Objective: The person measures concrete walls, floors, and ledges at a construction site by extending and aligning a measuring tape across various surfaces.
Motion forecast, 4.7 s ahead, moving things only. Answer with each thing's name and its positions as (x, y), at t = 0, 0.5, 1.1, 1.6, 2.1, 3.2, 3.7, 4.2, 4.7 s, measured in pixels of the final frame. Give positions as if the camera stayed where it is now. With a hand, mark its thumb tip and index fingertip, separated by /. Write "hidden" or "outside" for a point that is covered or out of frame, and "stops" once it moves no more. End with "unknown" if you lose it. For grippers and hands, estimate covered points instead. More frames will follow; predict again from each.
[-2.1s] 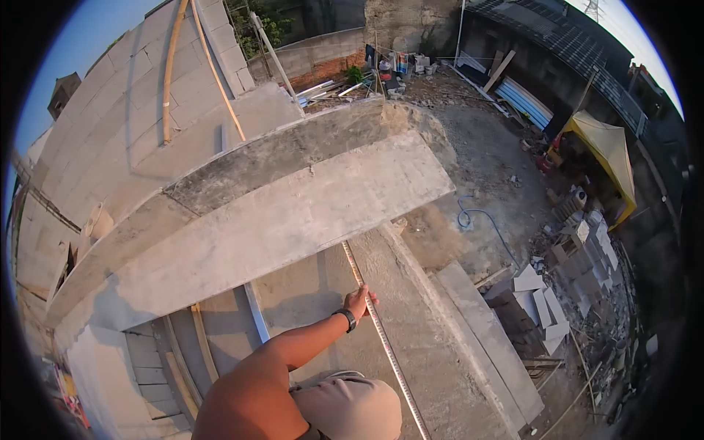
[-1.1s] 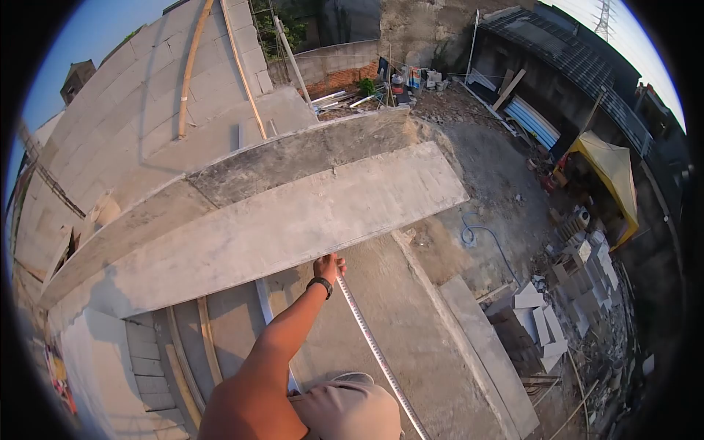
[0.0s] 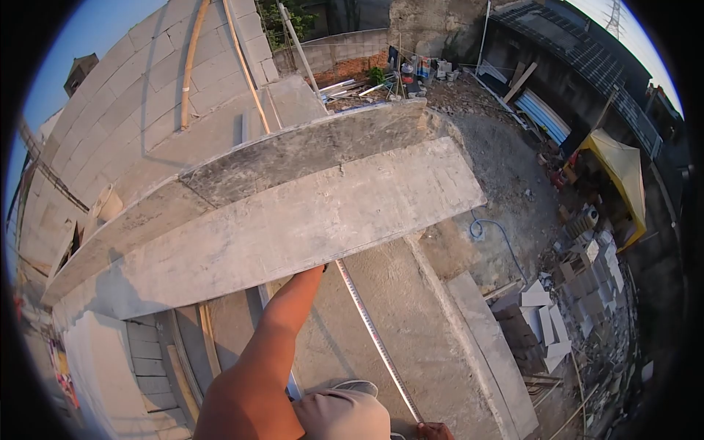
red tape measure: (424, 431) (420, 433) (417, 432) (414, 431) (407, 427) (404, 439) hidden outside outside
left hand: (324, 230)/(325, 234) (324, 234)/(323, 235) (322, 235)/(318, 234) (354, 301)/(351, 284) (396, 391)/(398, 389) (399, 397)/(410, 382) (397, 396)/(409, 382) (397, 397)/(411, 384) (397, 397)/(400, 393)
right hand: (413, 422)/(414, 423) (415, 424)/(416, 424) (412, 427)/(411, 421) (408, 412)/(406, 418) (402, 408)/(404, 412) (408, 427)/(407, 430) unknown

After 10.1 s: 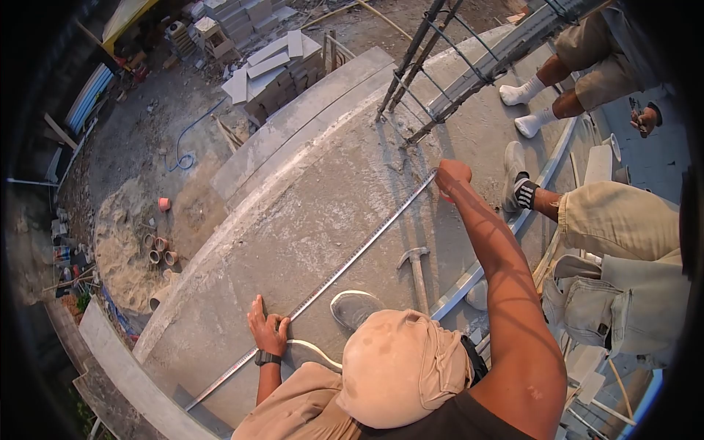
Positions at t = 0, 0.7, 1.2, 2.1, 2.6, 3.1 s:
red tape measure: (448, 190) (448, 190) (447, 189) (447, 188) (452, 192) (391, 260)
right hand: (443, 172)/(443, 173) (442, 172)/(443, 174) (442, 172)/(443, 172) (442, 172)/(443, 172) (442, 175)/(449, 176) (365, 259)/(381, 248)

